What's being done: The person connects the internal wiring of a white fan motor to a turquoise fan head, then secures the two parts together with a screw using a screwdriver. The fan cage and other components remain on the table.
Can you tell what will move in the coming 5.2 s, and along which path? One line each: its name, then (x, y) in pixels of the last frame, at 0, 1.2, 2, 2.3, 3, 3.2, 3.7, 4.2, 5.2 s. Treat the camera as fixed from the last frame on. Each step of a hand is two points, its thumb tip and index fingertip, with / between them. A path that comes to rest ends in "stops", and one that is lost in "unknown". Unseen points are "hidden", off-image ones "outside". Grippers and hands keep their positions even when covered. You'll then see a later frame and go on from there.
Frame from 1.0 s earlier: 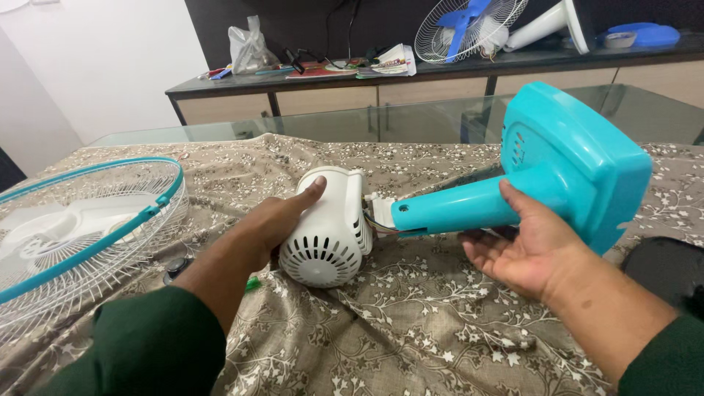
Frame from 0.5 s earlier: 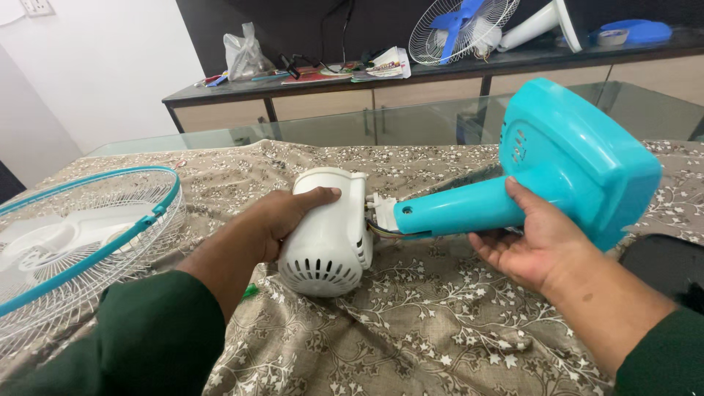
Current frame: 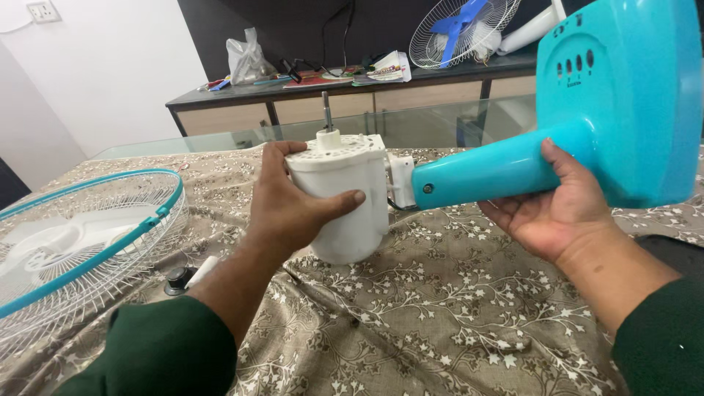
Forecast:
white fan motor: (343, 196) (355, 217) (353, 213) (356, 210) (361, 249) (372, 249) (386, 218) (393, 211) (380, 218)
turquoise fan stand: (583, 137) (586, 178) (593, 171) (578, 170) (617, 200) (630, 202) (612, 200) stops
left hand: (360, 196)/(302, 151) (308, 176)/(290, 199) (335, 219)/(320, 202) (344, 212)/(322, 199) (360, 277)/(317, 234) (372, 285)/(327, 235) (386, 243)/(347, 204) (390, 244)/(351, 201) (307, 294)/(299, 274)
right hand: (548, 141)/(512, 155) (541, 176)/(513, 203) (530, 175)/(512, 191) (500, 192)/(486, 213) (402, 226)/(381, 302) (371, 261)/(377, 296) (381, 231)/(394, 256) (385, 240)/(399, 264) (386, 274)/(410, 275)

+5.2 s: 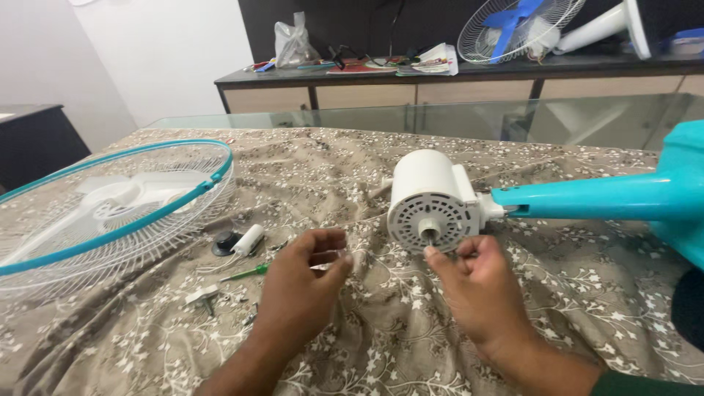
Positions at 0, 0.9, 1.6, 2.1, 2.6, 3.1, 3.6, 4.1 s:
small metal screw: (278, 246) (278, 246) hidden hidden (309, 236) (438, 331) outside outside
left hand: (348, 262)/(340, 244) (222, 318)/(192, 279) (210, 322)/(183, 277) (210, 320)/(184, 275) (210, 321)/(178, 276) (204, 322)/(169, 277) (316, 250)/(317, 243) (423, 213)/(432, 246)
right hand: (428, 252)/(451, 257) (281, 254)/(279, 244) (278, 254)/(280, 246) (276, 256)/(282, 248) (314, 222)/(309, 238) (436, 317)/(446, 351) outside outside

